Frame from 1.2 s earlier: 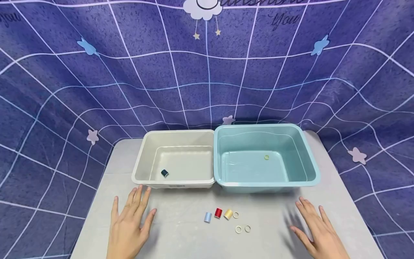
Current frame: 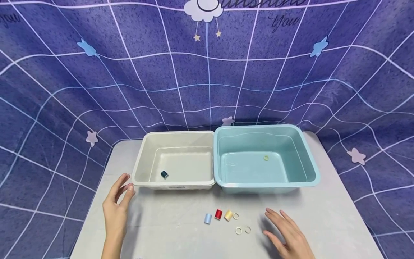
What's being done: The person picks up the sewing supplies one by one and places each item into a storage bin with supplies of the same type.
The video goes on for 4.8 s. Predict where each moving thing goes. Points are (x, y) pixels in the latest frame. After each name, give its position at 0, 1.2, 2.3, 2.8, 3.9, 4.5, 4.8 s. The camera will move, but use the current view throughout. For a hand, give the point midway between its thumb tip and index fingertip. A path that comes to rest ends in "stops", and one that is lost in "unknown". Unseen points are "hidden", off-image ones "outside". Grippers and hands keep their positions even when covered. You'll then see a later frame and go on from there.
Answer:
yellow thread spool: (228, 215) (228, 215) (228, 215) (228, 215) (227, 215) (223, 212) (219, 213)
right hand: (262, 224) (232, 216) (226, 215) (226, 216) (222, 215) (218, 212) (213, 213)

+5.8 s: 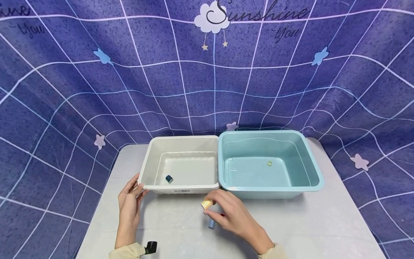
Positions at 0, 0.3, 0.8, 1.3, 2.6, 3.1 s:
yellow thread spool: (207, 204) (202, 198) (191, 183) (181, 166) (172, 141) hidden
right hand: (200, 207) (195, 201) (183, 186) (174, 168) (166, 142) unknown

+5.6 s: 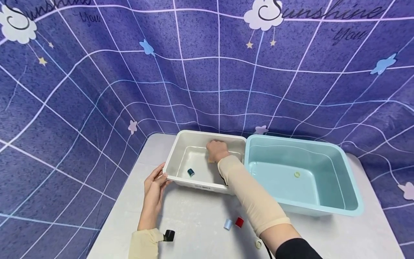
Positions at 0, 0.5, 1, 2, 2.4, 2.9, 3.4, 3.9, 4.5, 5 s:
right hand: (207, 154) (208, 152) (204, 153) (194, 148) (194, 147) (196, 148) (199, 155) (205, 165) (216, 180) (229, 199)

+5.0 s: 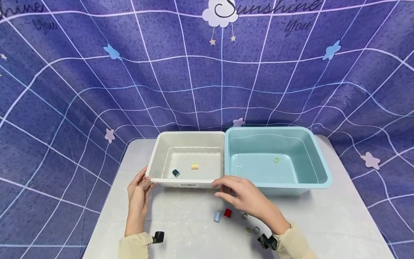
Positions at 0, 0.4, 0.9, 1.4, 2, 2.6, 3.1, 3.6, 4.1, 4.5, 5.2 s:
small pale ring: (245, 216) (245, 216) (245, 216) (245, 216) (245, 216) (243, 214) (234, 206) (227, 202) (220, 197) (214, 192) (206, 170)
right hand: (209, 191) (220, 203) (224, 209) (232, 210) (238, 216) (236, 215) (226, 208) (220, 205) (214, 200) (208, 194) (199, 172)

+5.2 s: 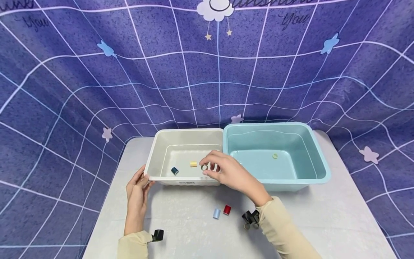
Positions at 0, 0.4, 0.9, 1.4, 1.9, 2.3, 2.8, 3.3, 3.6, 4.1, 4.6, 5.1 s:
small pale ring: (204, 168) (199, 156) (194, 148) (187, 137) (184, 131) (188, 133) (204, 124) (229, 133) (235, 141) (239, 153) (241, 156) (242, 157)
right hand: (197, 169) (191, 157) (187, 148) (181, 139) (179, 133) (181, 134) (198, 127) (224, 136) (232, 144) (236, 155) (239, 158) (241, 158)

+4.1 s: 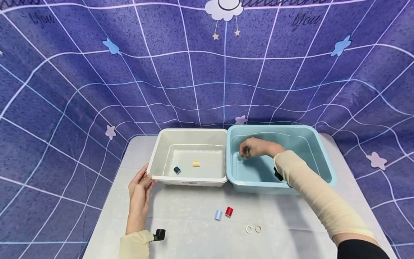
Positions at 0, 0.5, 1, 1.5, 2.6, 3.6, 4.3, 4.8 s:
right hand: (239, 157) (242, 159) (244, 160) (244, 157) (251, 148) (260, 167) (256, 192) (245, 203)

